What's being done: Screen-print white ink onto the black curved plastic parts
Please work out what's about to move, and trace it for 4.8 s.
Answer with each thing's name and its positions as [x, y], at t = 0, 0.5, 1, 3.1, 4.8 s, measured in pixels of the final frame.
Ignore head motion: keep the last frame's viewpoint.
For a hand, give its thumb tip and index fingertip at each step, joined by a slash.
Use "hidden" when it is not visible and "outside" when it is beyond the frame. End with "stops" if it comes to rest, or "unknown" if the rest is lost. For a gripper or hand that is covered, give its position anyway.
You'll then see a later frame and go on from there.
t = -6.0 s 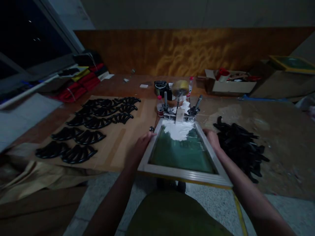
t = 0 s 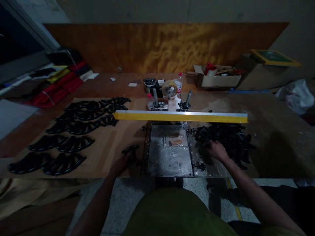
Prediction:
aluminium screen frame with green mesh: [180, 117] [183, 115] [172, 151] [173, 119] [179, 143]
black curved plastic part: [208, 145] [170, 139] hidden [125, 153] [121, 157]
left hand: [131, 152]/[129, 157] [139, 115]/[142, 124] [148, 146]/[148, 141] [130, 158]/[132, 156] [139, 131]/[148, 133]
right hand: [208, 148]/[208, 146] [174, 142]/[169, 140] [184, 121]/[181, 112] [197, 132]/[192, 131] [188, 132]/[186, 130]

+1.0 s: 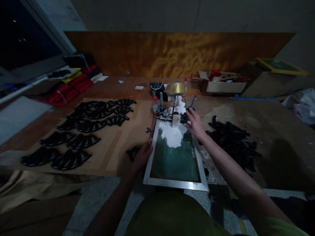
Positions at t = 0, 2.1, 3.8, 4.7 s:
aluminium screen frame with green mesh: [175, 154] [178, 122] [182, 146] [175, 154]
small wooden squeegee: [176, 119] [176, 119] [176, 119] [174, 136]
left hand: [152, 146]/[153, 142] [134, 158]/[136, 156] [145, 131]/[153, 134] [153, 148]/[154, 144]
right hand: [188, 124]/[186, 116] [201, 136]/[196, 135] [193, 135]/[191, 133] [178, 139]/[176, 140]

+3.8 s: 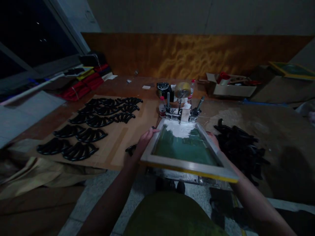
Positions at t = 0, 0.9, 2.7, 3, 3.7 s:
aluminium screen frame with green mesh: [186, 147] [178, 154] [199, 121] [199, 121] [183, 148]
small wooden squeegee: [185, 115] [180, 135] [182, 109] stops
black curved plastic part: hidden hidden [209, 139] [203, 136] hidden
left hand: [152, 128]/[159, 132] [157, 146]/[158, 142] [131, 157]/[129, 157] unknown
right hand: [197, 136]/[195, 134] [182, 139]/[180, 140] [212, 145]/[210, 146] [201, 140]/[200, 136] unknown

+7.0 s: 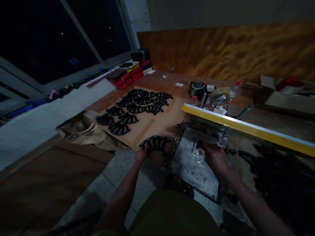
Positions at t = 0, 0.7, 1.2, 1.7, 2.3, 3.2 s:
aluminium screen frame with green mesh: [241, 128] [241, 128] [241, 128] [241, 128] [241, 128] [205, 159]
black curved plastic part: [166, 145] [164, 143] [165, 141] [157, 123] [155, 120] [155, 120]
black curved plastic part: [160, 144] [159, 141] [159, 139] [154, 121] [151, 119] [151, 119]
black curved plastic part: [154, 143] [154, 141] [154, 139] [150, 120] [147, 118] [147, 118]
black curved plastic part: [149, 144] [148, 141] [148, 139] [145, 119] stops
black curved plastic part: hidden [144, 145] [143, 143] [142, 121] [140, 118] [140, 118]
right hand: [208, 151]/[204, 146] [160, 146]/[160, 146] [158, 144]/[159, 144] [148, 132]/[149, 128] [175, 140]/[173, 138] [243, 146]/[239, 143]

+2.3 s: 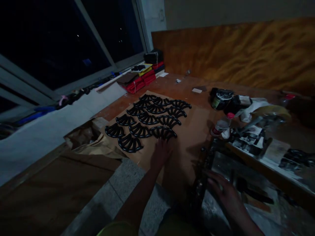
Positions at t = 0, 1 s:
aluminium screen frame with green mesh: [271, 172] outside
left hand: [171, 149]/[165, 140] [230, 186]/[229, 182]
right hand: [210, 180]/[204, 174] outside

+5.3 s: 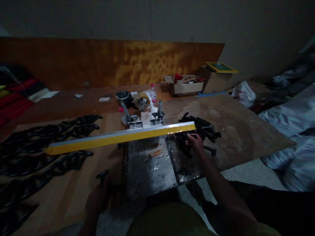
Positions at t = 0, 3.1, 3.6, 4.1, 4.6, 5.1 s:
aluminium screen frame with green mesh: [130, 136] [147, 156] [141, 131] [141, 131] [148, 128] [150, 158]
black curved plastic part: [184, 138] hidden [141, 154] [94, 185] [90, 186] [82, 189]
black curved plastic part: hidden hidden hidden [180, 142] [146, 151] hidden
left hand: [111, 182]/[110, 182] [106, 151]/[117, 150] [136, 162]/[144, 165] [100, 192]/[100, 187] [101, 147]/[107, 149] [106, 154]/[118, 153]
right hand: [187, 133]/[190, 134] [164, 121]/[164, 116] [147, 160]/[147, 157] [184, 146]/[183, 147] [153, 150]/[151, 150] [167, 137]/[166, 136]

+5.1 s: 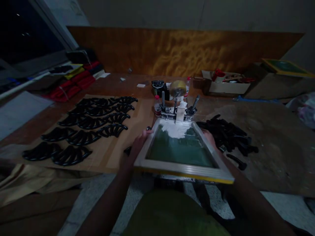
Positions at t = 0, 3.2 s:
aluminium screen frame with green mesh: [179, 147] [190, 119]
left hand: [147, 131]/[153, 133] [143, 114]/[150, 122]
right hand: [196, 134]/[194, 132] [176, 143]/[172, 141]

